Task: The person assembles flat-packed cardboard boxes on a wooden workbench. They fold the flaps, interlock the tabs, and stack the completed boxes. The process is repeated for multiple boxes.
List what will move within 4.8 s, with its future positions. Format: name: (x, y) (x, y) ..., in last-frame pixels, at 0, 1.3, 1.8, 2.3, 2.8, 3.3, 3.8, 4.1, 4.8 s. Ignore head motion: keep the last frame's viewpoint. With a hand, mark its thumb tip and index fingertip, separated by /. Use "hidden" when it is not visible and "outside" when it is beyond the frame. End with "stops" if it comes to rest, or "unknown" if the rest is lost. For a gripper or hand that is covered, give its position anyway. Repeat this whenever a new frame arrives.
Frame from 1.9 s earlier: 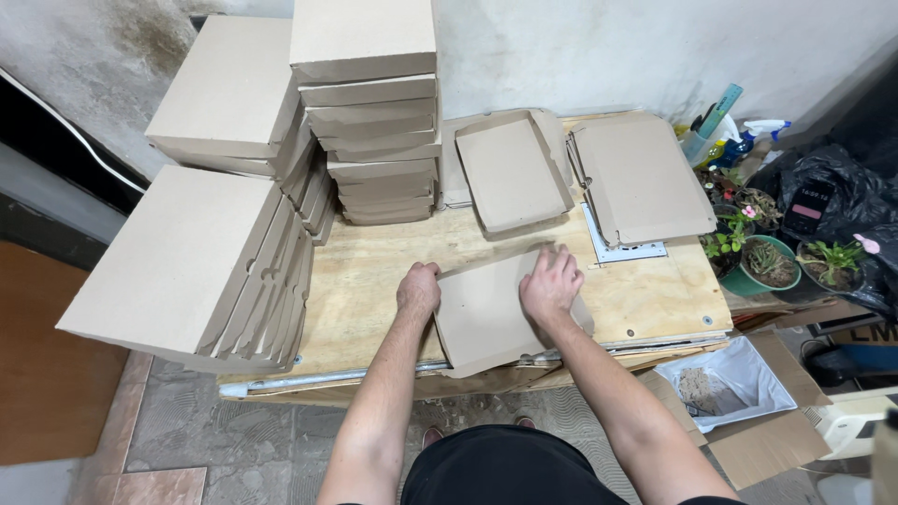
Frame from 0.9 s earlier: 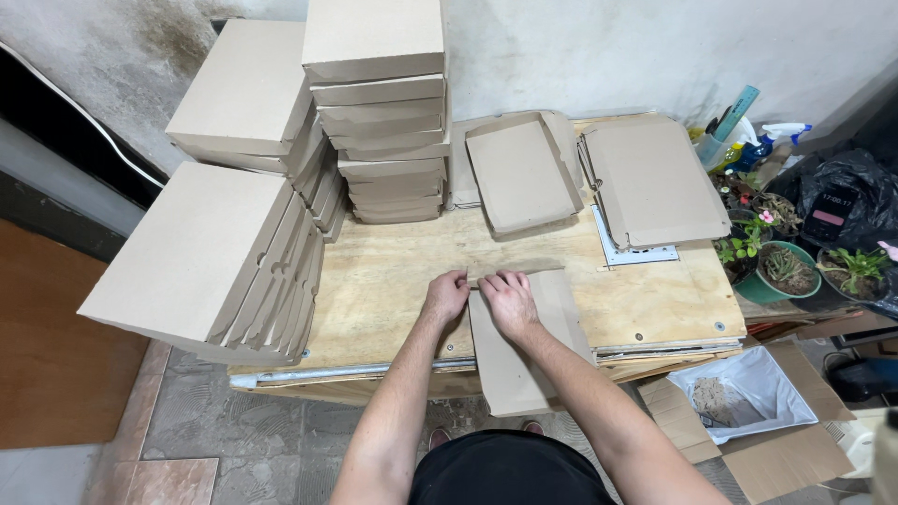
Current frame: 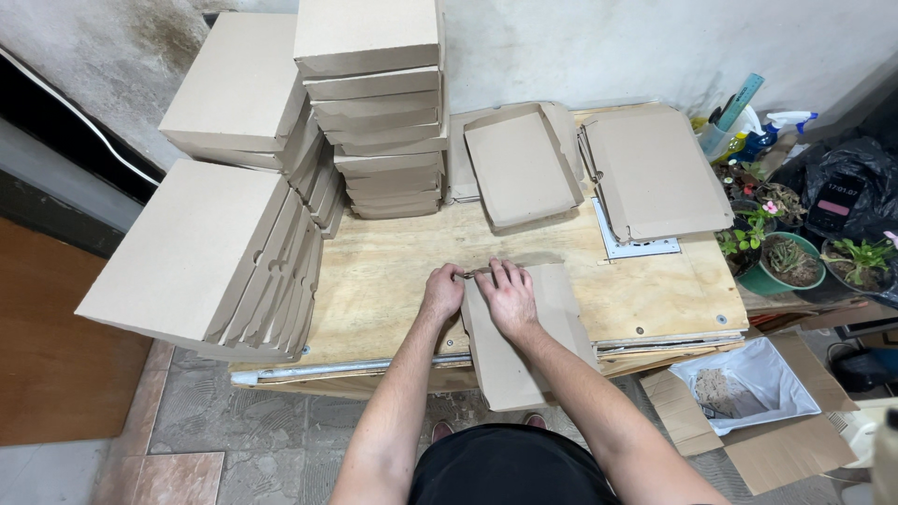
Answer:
cardboard box base tray: (526, 334) (528, 330) (547, 322) (528, 326) (525, 327) (525, 326) (526, 326) (526, 324) (517, 310)
left hand: (459, 279)/(463, 270) (466, 282)/(465, 269) (484, 293)/(468, 304) (460, 279)/(459, 269) (452, 267)/(452, 274) (449, 267)/(452, 275) (453, 269)/(459, 270) (464, 273)/(471, 270) (440, 285)/(445, 278)
right hand: (484, 286)/(479, 273) (507, 283)/(532, 266) (494, 289)/(518, 262) (467, 317)/(476, 280) (467, 316)/(474, 277) (465, 314)/(472, 277) (465, 312)/(471, 276) (466, 311)/(480, 288) (509, 286)/(515, 273)

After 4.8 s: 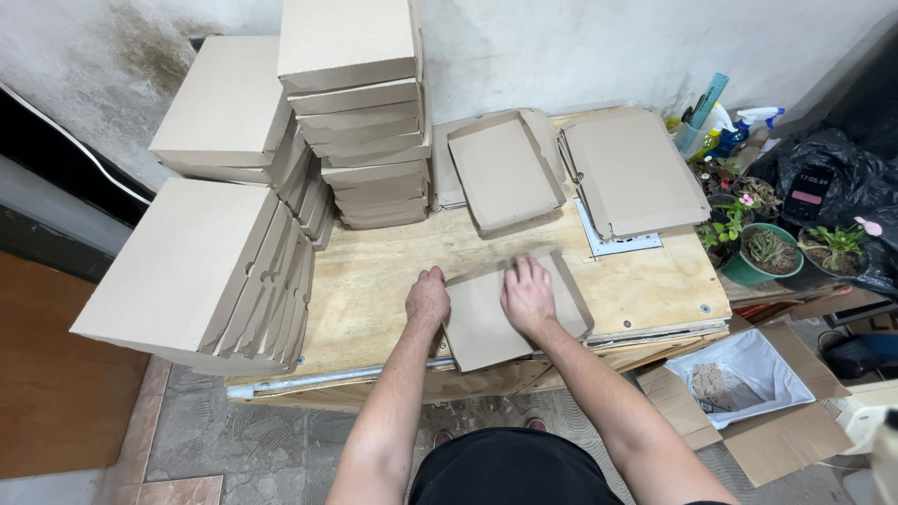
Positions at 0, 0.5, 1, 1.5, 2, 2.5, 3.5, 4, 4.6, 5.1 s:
cardboard box base tray: (514, 310) (507, 329) (507, 338) (504, 335) (503, 334) (502, 335) (501, 305) (431, 282) (445, 218) (499, 235)
cardboard box lid: (504, 173) (504, 173) (504, 173) (504, 173) (504, 173) (504, 173) (504, 173) (507, 173) (505, 252) (520, 289)
left hand: (437, 290)/(442, 283) (468, 298)/(474, 290) (473, 287)/(472, 266) (462, 272)/(469, 261) (469, 270)/(478, 264) (464, 274)/(468, 263) (468, 279)/(463, 248) (399, 260)/(387, 235) (447, 218)/(442, 183) (514, 236)/(526, 205)
right hand: (504, 287)/(509, 274) (500, 289)/(509, 269) (490, 295)/(483, 275) (488, 295)/(486, 276) (488, 294)/(488, 271) (490, 295)/(496, 273) (544, 257)/(550, 249) (519, 223)/(523, 221) (571, 253)/(568, 246) (615, 212)/(609, 199)

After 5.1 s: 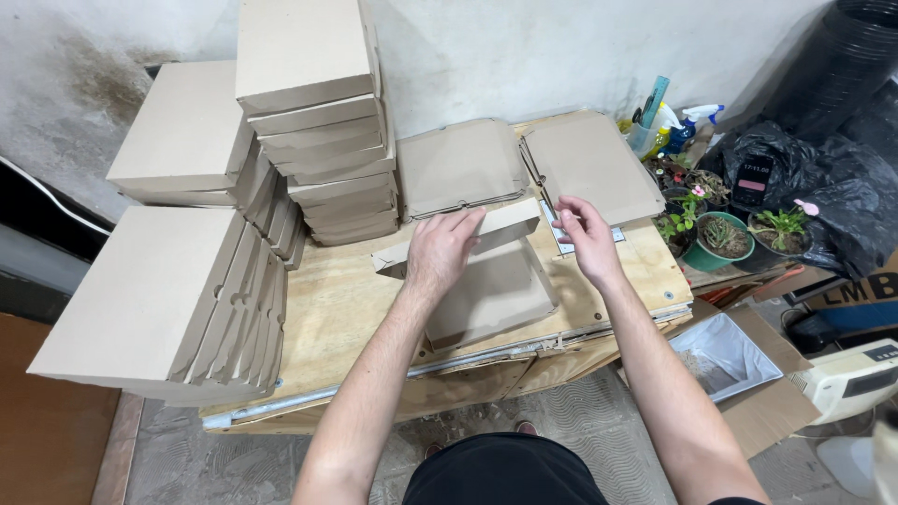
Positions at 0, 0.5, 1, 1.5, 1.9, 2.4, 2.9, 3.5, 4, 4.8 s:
cardboard box base tray: (460, 241) (403, 243) (362, 290) (387, 312) (382, 311) (382, 311) (382, 311) (384, 313) (435, 288) (471, 302)
cardboard box lid: (485, 292) (483, 290) (518, 312) (518, 327) (517, 330) (520, 331) (517, 332) (513, 320) (570, 244) (466, 235)
left hand: (476, 242)/(484, 211) (419, 232)/(420, 206) (344, 254)/(348, 234) (375, 272)/(374, 264) (476, 267)/(474, 266) (482, 257)/(477, 260) (473, 260)/(475, 255) (442, 299)/(433, 290) (481, 313)/(484, 313) (386, 231)/(382, 219)
right hand: (566, 212)/(561, 200) (539, 255)/(543, 244) (556, 261)/(539, 247) (506, 261)/(503, 253) (491, 268)/(487, 264) (492, 269)/(488, 265) (491, 267)/(490, 263) (546, 251)/(542, 250) (653, 195)/(649, 181) (550, 209)/(545, 185)

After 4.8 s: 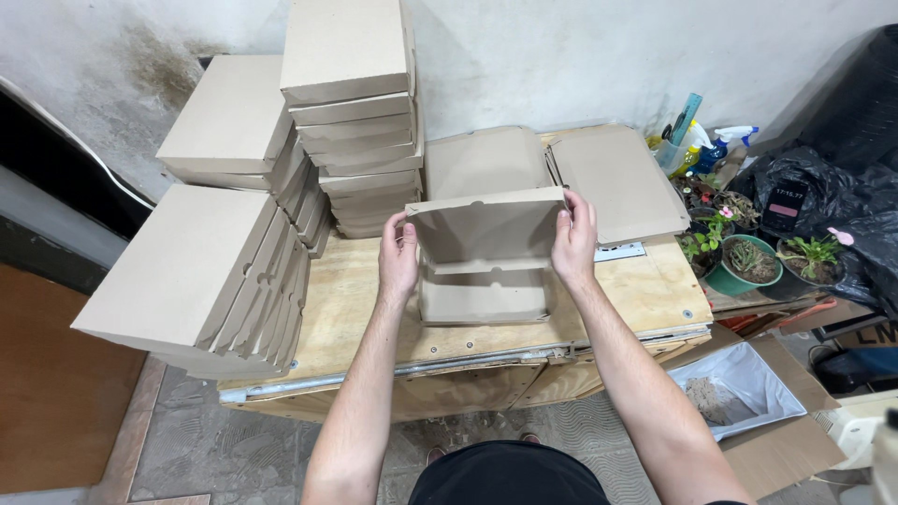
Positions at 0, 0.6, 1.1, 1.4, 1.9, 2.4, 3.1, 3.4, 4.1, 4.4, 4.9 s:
cardboard box lid: (485, 230) (486, 245) (487, 259) (483, 266) (489, 266) (489, 264) (491, 263) (488, 265) stops
left hand: (407, 220)/(405, 209) (415, 239)/(407, 227) (424, 268)/(419, 256) (428, 293)/(419, 279) (441, 302)/(426, 288) (445, 302)/(428, 294) (445, 304)/(430, 301) (495, 306)/(483, 273) (517, 285)/(538, 272) (517, 292)/(536, 281) (523, 307)/(530, 284)
right hand: (570, 211)/(567, 187) (548, 240)/(553, 207) (550, 256)/(554, 234) (542, 284)/(545, 264) (545, 278)/(552, 262) (545, 277)/(552, 263) (550, 285)/(556, 272) (554, 282)/(551, 275) (545, 288)/(544, 281) (537, 297)/(540, 287) (535, 302)/(529, 284)

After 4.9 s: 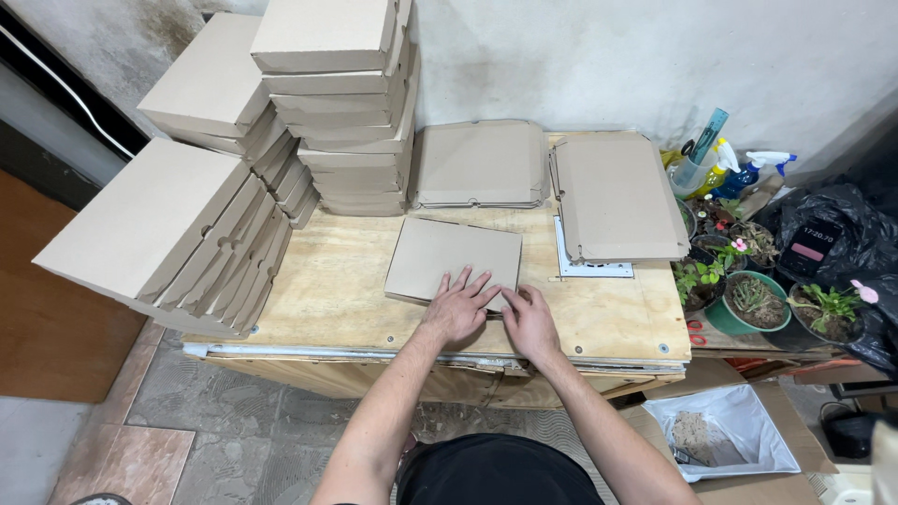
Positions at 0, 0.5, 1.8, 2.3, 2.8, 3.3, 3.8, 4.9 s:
cardboard box lid: (453, 262) (458, 264) (472, 272) (433, 260) (226, 222) (39, 158) (160, 88) (212, 57)
left hand: (487, 311)/(501, 289) (444, 279)/(425, 261) (410, 246)/(410, 254) (387, 276)/(371, 259) (214, 304)/(179, 278) (134, 219)/(86, 196) (220, 144)/(180, 120) (432, 240)/(430, 217)
right hand: (503, 308)/(501, 289) (498, 315)/(502, 293) (528, 243)/(532, 238) (498, 233)/(506, 215) (339, 202)/(350, 165) (259, 207)/(250, 176) (287, 201)/(280, 187) (440, 233)/(439, 228)

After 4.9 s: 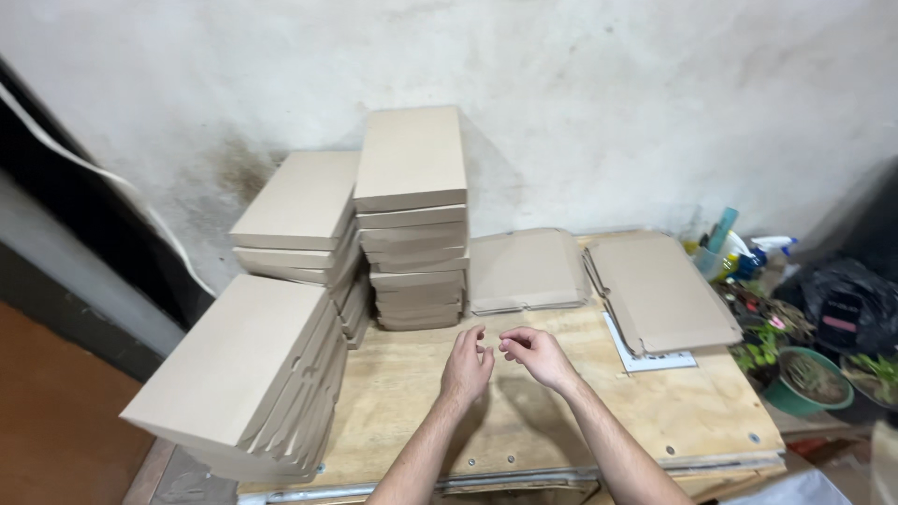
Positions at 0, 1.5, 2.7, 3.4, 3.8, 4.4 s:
flat cardboard box blank: (659, 292) (652, 292) (651, 285) (587, 266) (534, 331) (523, 431)
left hand: (489, 350)/(484, 327) (612, 339)/(605, 336) (619, 337)/(609, 336) (580, 258)/(569, 269) (496, 352)/(482, 331) (500, 379)/(512, 379)
right hand: (504, 343)/(499, 338) (706, 351)/(707, 351) (702, 328)/(699, 335) (636, 315)/(628, 306) (563, 394)/(552, 384) (553, 419)/(552, 399)

